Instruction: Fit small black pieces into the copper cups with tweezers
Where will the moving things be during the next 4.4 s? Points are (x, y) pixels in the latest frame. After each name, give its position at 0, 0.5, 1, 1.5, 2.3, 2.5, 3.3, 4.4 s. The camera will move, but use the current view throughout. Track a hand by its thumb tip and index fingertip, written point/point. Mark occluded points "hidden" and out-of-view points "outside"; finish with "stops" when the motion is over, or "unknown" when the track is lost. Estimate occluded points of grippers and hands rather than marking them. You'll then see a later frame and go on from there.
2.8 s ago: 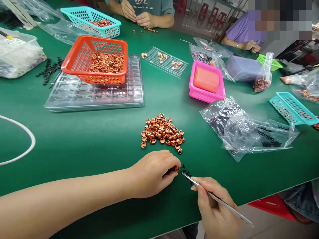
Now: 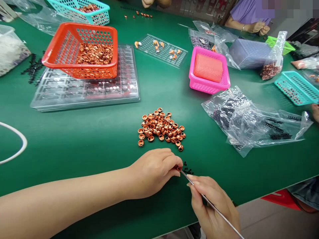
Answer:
metal tweezers: (213, 206) (213, 205) (213, 206) (209, 205) (211, 210) (217, 211) (218, 208) (214, 206)
right hand: (158, 191)/(158, 185) (158, 190)/(158, 185) (159, 190)/(158, 185) (157, 191)/(156, 185) (157, 191)/(157, 188) (160, 192)/(161, 189) (164, 193)/(166, 190) (161, 193)/(161, 189)

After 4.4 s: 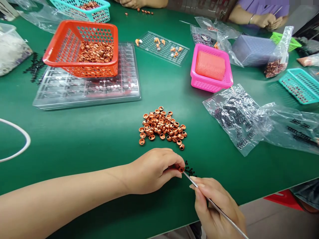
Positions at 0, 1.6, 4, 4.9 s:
metal tweezers: (216, 206) (235, 208) (241, 201) (225, 183)
copper cup: (181, 169) (171, 169) hidden hidden
left hand: (145, 171)/(147, 172) (130, 172)/(133, 174) (139, 159)/(142, 157) (140, 160)/(146, 158)
right hand: (162, 192)/(162, 188) (172, 190)/(174, 188) (181, 187)/(180, 185) (167, 177)/(166, 173)

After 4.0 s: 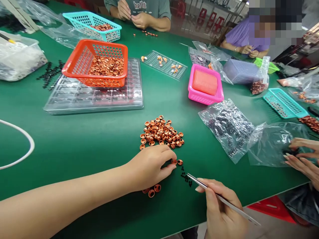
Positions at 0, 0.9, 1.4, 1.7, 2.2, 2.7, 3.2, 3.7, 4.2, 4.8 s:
metal tweezers: (223, 200) (212, 186) (213, 185) (213, 187) (212, 201) (207, 201) (206, 202) (204, 206) (204, 208) (205, 209)
copper cup: (172, 161) (174, 161) (174, 161) (174, 161) (175, 170) (174, 171) (174, 171) stops
left hand: (137, 164)/(140, 163) (138, 166)/(144, 164) (138, 165)/(144, 165) (139, 166)/(143, 165) (141, 173)/(144, 174) (142, 174)/(145, 173) (142, 173)/(146, 173) (142, 172)/(145, 173) (142, 171)/(144, 173) (142, 174)/(144, 178)
right hand: (174, 191)/(174, 188) (162, 182)/(161, 178) (163, 182)/(162, 176) (163, 182)/(163, 177) (162, 194)/(163, 188) (158, 193)/(158, 186) (157, 193)/(157, 186) (155, 194)/(156, 188) (155, 196)/(155, 189) (156, 197)/(156, 191)

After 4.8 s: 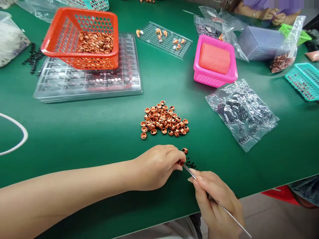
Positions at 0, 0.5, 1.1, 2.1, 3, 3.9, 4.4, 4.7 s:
metal tweezers: (217, 202) (222, 205) (222, 203) (218, 201) (215, 205) (218, 204) (224, 201) (225, 200)

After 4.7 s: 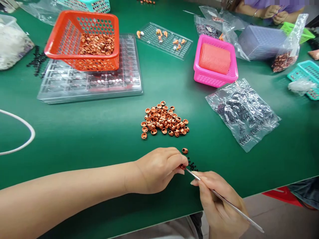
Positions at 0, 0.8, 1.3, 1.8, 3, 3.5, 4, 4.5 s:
metal tweezers: (224, 200) (219, 217) (215, 228) (210, 220) (206, 217) (247, 214) (240, 206) (231, 202)
copper cup: (183, 167) (190, 171) (193, 187) (191, 186) (190, 186) (190, 174) stops
left hand: (147, 167)/(151, 170) (151, 173)/(154, 172) (152, 187)/(156, 190) (151, 187)/(155, 190) (146, 183)/(152, 189) (149, 177)/(150, 174) (151, 179)/(151, 174) (152, 180)/(152, 174)

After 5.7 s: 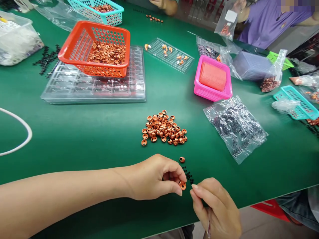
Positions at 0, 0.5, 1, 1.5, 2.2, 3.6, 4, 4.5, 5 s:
metal tweezers: (209, 214) (202, 218) (199, 220) (199, 219) (207, 215) (201, 204) (214, 204) (259, 208) (247, 199)
copper cup: (182, 185) (184, 188) (183, 190) (183, 192) (188, 190) (186, 180) hidden hidden hidden
copper cup: (182, 159) (182, 159) (182, 159) (182, 159) (182, 159) (182, 159) (182, 159) (187, 164) (182, 167)
left hand: (148, 193)/(149, 188) (149, 197)/(149, 192) (148, 196)/(149, 195) (145, 192)/(150, 197) (148, 189)/(148, 191) (149, 180)/(144, 185) (130, 179)/(124, 184) (143, 166)/(146, 160) (139, 161)/(139, 164)
right hand: (159, 192)/(157, 188) (153, 194)/(150, 190) (149, 196)/(146, 193) (149, 198)/(145, 195) (153, 192)/(152, 192) (151, 186)/(149, 181) (162, 184)/(161, 179) (208, 190)/(193, 183) (192, 183)/(182, 177)

